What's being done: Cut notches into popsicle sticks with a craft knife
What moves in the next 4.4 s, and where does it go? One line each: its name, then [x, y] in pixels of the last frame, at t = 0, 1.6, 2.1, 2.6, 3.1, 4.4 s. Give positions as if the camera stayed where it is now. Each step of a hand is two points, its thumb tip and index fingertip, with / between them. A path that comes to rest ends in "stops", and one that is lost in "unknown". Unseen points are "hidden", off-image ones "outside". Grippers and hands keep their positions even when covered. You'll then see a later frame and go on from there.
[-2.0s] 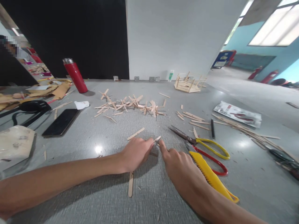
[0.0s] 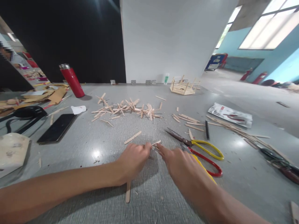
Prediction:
notched popsicle stick: [154, 144] [174, 166] [170, 152] [154, 158] [151, 160] [151, 159]
slim metal craft knife: [159, 151] hidden hidden [210, 176] [204, 179] [204, 178]
left hand: [145, 151]/[147, 153] [162, 173]/[168, 161] [168, 153]/[166, 175] [150, 157]/[142, 167] [147, 158]/[138, 164] [147, 157]/[139, 164]

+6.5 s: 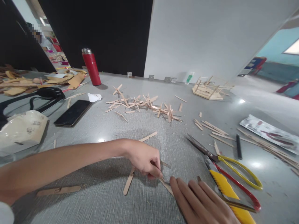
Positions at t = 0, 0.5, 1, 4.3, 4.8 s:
notched popsicle stick: [164, 184] [163, 183] [163, 182] [195, 181] [194, 181]
left hand: [162, 180]/[149, 179] [162, 179]/[149, 179] [162, 180]/[148, 179] [206, 180]/[190, 205] [205, 183]/[189, 209]

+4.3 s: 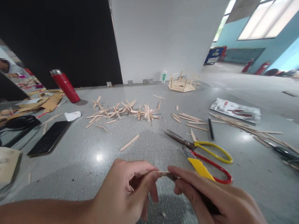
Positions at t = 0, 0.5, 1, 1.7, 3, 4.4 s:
notched popsicle stick: [162, 173] [161, 173] [158, 172] [160, 174] [162, 162] [172, 206]
slim metal craft knife: hidden hidden [192, 190] [198, 188] [213, 175] [186, 176]
left hand: [166, 169]/[161, 197] [166, 172]/[161, 200] [166, 171]/[164, 193] [163, 171]/[158, 196] [162, 158]/[161, 172] outside/[173, 207]

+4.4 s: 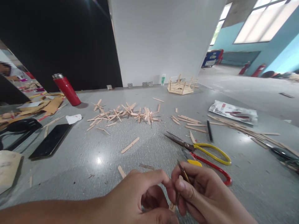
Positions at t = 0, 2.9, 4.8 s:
notched popsicle stick: [172, 206] [167, 174] [157, 161]
left hand: outside/[173, 208] [167, 172]/[172, 198] [151, 172]/[161, 169]
right hand: [166, 187]/[172, 196] [180, 184]/[169, 189] unknown

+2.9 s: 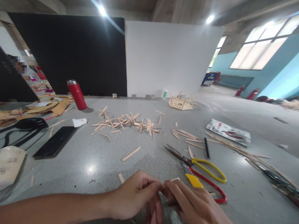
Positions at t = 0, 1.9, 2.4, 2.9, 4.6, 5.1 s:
notched popsicle stick: [167, 184] [157, 171] [154, 172] [152, 171] [169, 191] [168, 193]
slim metal craft knife: hidden hidden hidden [171, 190] hidden [183, 179]
left hand: [167, 181]/[169, 208] [152, 180]/[160, 179] [150, 179]/[150, 188] [150, 175]/[148, 187] [165, 202]/[173, 189] [164, 209]/[166, 207]

